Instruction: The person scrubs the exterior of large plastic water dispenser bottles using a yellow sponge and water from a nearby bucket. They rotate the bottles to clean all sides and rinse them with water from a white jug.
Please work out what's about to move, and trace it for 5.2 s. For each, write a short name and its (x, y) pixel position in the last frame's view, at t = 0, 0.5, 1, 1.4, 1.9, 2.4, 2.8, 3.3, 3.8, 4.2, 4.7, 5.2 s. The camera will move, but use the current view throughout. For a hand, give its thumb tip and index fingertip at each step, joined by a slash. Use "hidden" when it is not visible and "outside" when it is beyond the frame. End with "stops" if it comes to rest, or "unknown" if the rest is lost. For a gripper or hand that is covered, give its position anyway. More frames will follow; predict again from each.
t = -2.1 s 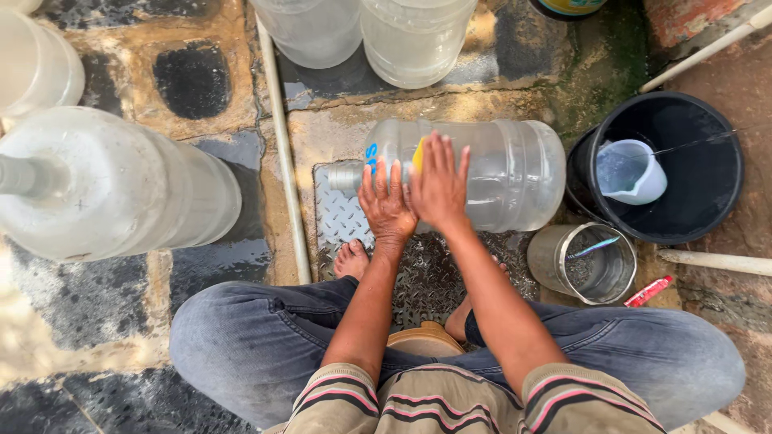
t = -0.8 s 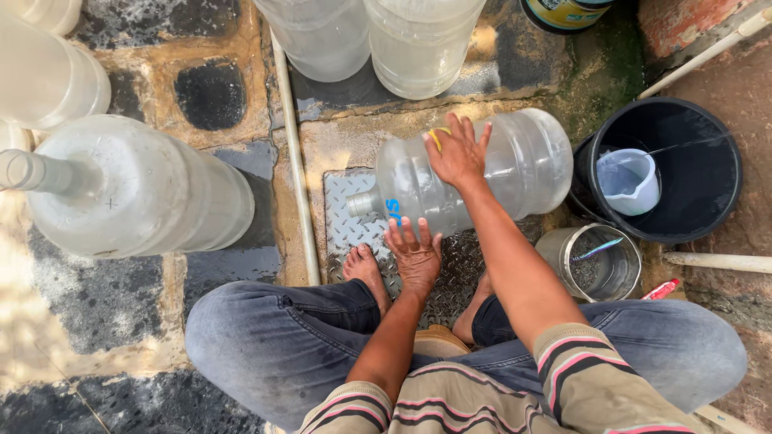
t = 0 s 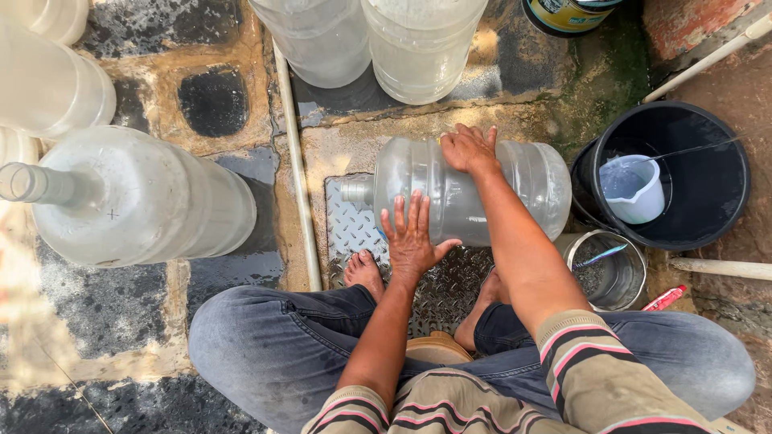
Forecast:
large clear water bottle with blue lettering: (466, 192) (460, 180) (461, 175) (454, 169) (452, 171) (457, 176) (455, 185) (450, 181) (448, 178) (443, 190) (436, 199) (432, 183)
yellow sponge: (451, 167) (465, 186) (473, 164) (520, 185) (517, 153) (530, 159) (520, 161) (527, 177) (531, 175) (513, 191) (502, 167) (492, 211)
left hand: (460, 243)/(423, 198) (431, 187)/(414, 162) (432, 190)/(416, 165) (471, 187)/(440, 149) (481, 214)/(458, 176) (497, 229)/(478, 189) (512, 237)/(496, 182) (496, 237)/(478, 210) (496, 206)/(487, 177) (487, 232)/(475, 205) (473, 257)/(461, 233) (474, 221)/(459, 196)
right hand: (446, 135)/(447, 135) (454, 208)/(473, 178) (464, 180)/(485, 154) (511, 198)/(516, 182) (526, 149)/(521, 145) (532, 166)/(529, 156) (527, 158)/(524, 153) (520, 191)/(518, 181) (533, 168)/(532, 167) (516, 190)/(516, 180) (509, 160)/(505, 157) (495, 209)/(493, 197)

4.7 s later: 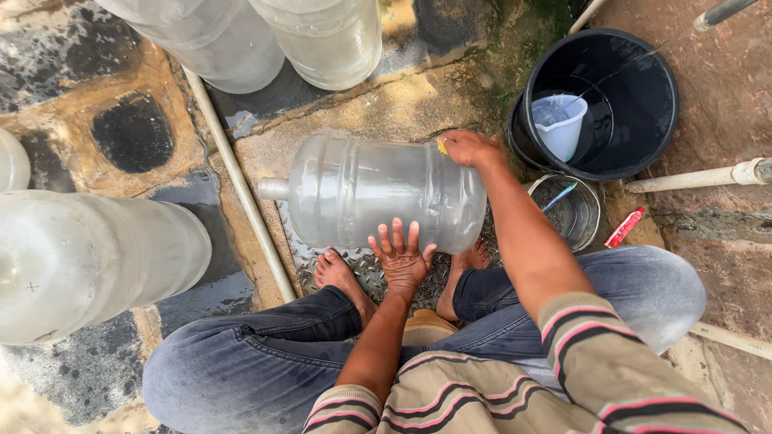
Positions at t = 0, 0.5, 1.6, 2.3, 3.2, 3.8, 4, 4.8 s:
large clear water bottle with blue lettering: (384, 194) (369, 182) (365, 183) (362, 199) (386, 163) (407, 173) stops
yellow sponge: (443, 146) (434, 197) (435, 182) (416, 166) (345, 171) (333, 188) (418, 137) (350, 167)
left hand: (434, 243)/(415, 223) (422, 209)/(399, 189) (433, 221)/(406, 193) (420, 225)/(379, 194) (331, 198)/(305, 184) (366, 222)/(322, 221) (362, 222)/(320, 223) (383, 186)/(366, 165)
right hand: (446, 138)/(445, 135) (436, 194)/(432, 183) (438, 177)/(432, 170) (420, 166)/(417, 155) (350, 197)/(352, 160) (331, 216)/(328, 177) (399, 156)/(408, 127) (449, 105)/(458, 87)

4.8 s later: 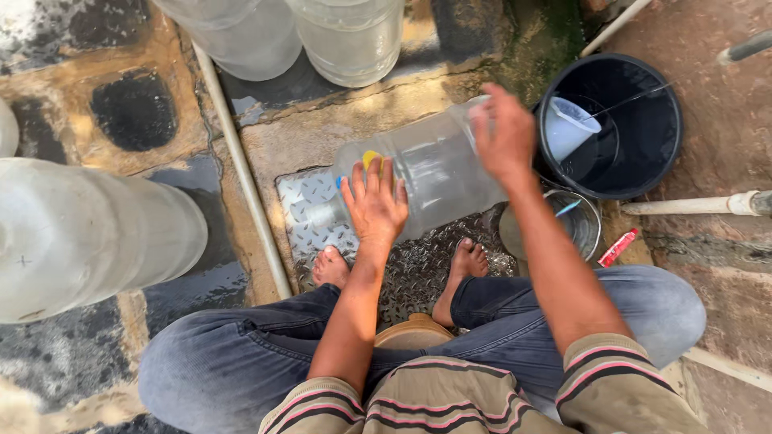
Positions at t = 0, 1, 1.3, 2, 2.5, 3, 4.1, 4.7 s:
large clear water bottle with blue lettering: (422, 172) (427, 170) (423, 169) (418, 172) (424, 171) (430, 147) (399, 167) (405, 164)
yellow sponge: (372, 159) (362, 146) (382, 134) (317, 152) (487, 134) (370, 121) (452, 157) (422, 133)
white plastic jug: (569, 127) (574, 142) (610, 130) (592, 147) stops
left hand: (401, 183)/(388, 160) (403, 170)/(374, 144) (436, 156)/(401, 129) (368, 160)/(326, 146) (511, 179)/(493, 135) (426, 145)/(385, 121) (392, 155)/(377, 131) (387, 172)/(361, 143)
right hand: (479, 111)/(490, 94) (584, 146)/(598, 125) (636, 143)/(648, 110) (526, 103)/(556, 88) (516, 190)/(525, 183) (500, 119)/(537, 117) (441, 174)/(461, 145) (429, 152)/(430, 131)

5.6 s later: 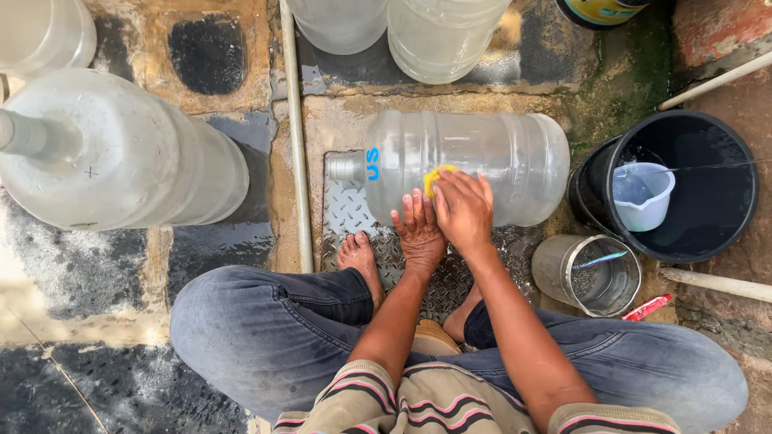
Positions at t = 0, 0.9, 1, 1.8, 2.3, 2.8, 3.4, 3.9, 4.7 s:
large clear water bottle with blue lettering: (461, 169) (456, 158) (455, 173) (460, 182) (459, 175) (462, 169) (462, 177) (464, 185) (478, 176)
yellow sponge: (437, 180) (436, 110) (431, 120) (444, 151) (475, 168) (445, 168) (486, 151) (522, 158) (468, 170)
left hand: (439, 217)/(425, 195) (408, 181)/(395, 160) (409, 204)/(392, 186) (408, 189)/(385, 174) (411, 229)/(382, 220) (407, 179)/(374, 166) (406, 213)/(372, 200) (455, 195)/(446, 171) (448, 196)/(433, 178)
right hand: (436, 191)/(436, 181) (440, 118)/(438, 108) (439, 123)/(436, 114) (442, 165)/(440, 141) (477, 186)/(488, 154) (438, 193)/(452, 160) (483, 167)/(494, 142) (528, 171)/(537, 151) (478, 191)/(487, 165)

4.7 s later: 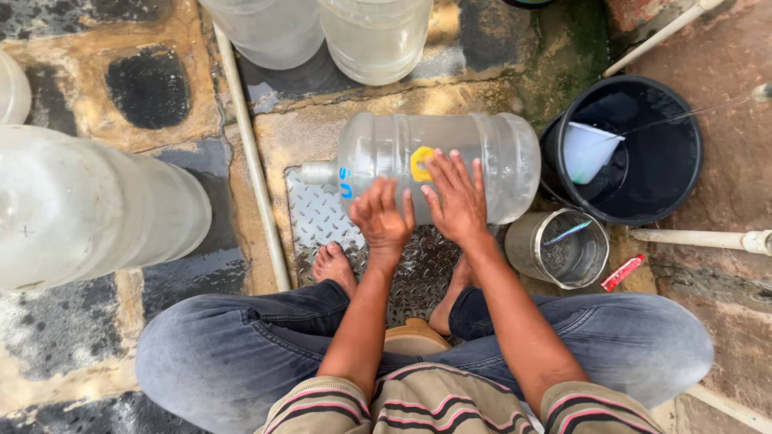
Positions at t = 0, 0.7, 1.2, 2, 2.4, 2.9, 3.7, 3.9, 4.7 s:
large clear water bottle with blue lettering: (433, 169) (429, 170) (430, 159) (438, 164) (436, 163) (431, 164) (430, 152) (433, 154) (440, 137)
yellow sponge: (422, 164) (382, 124) (370, 141) (409, 158) (419, 173) (409, 166) (402, 119) (512, 143) (467, 135)
left hand: (407, 192)/(388, 176) (392, 192)/(357, 173) (398, 220)/(362, 213) (395, 189)/(372, 164) (395, 188)/(362, 166) (382, 185)/(348, 166) (391, 207)/(364, 198) (382, 210)/(356, 200) (463, 158)/(457, 131)
right hand: (434, 183)/(440, 157) (383, 126)/(379, 111) (375, 148)/(369, 126) (414, 164)/(412, 158) (422, 183)/(422, 172) (413, 178)/(418, 160) (403, 144)/(402, 132) (500, 158)/(516, 140) (591, 120)/(607, 116)

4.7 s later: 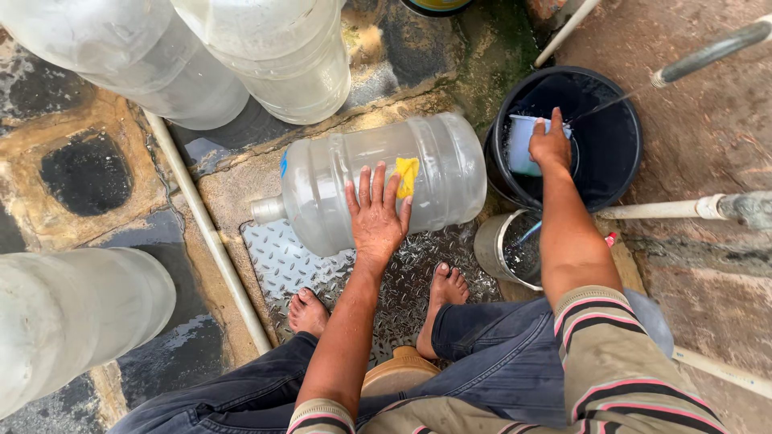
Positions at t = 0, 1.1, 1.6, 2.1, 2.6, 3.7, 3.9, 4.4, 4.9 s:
large clear water bottle with blue lettering: (380, 183) (370, 191) (354, 197) (345, 200) (351, 210) (403, 189) (450, 206) (464, 202) (459, 211)
yellow sponge: (407, 176) (406, 160) (352, 166) (281, 177) (398, 192) (401, 196) (448, 214) (450, 80) (491, 112)
white plastic jug: (532, 145) (557, 145) (539, 179) stops
left hand: (408, 199)/(395, 174) (409, 180)/(393, 152) (370, 170)/(350, 144) (290, 190)/(271, 170) (393, 207)/(387, 179) (385, 206)/(384, 169) (426, 205)/(409, 138) (444, 206)/(379, 113) (439, 254)/(406, 173)
right hand: (538, 123)/(554, 113) (515, 138)/(501, 102) (446, 177)/(451, 173) (438, 230)/(454, 211) (452, 188)/(453, 181) (369, 282)/(365, 242) (448, 212)/(451, 177) (461, 112)/(457, 57) (492, 120)/(503, 58)

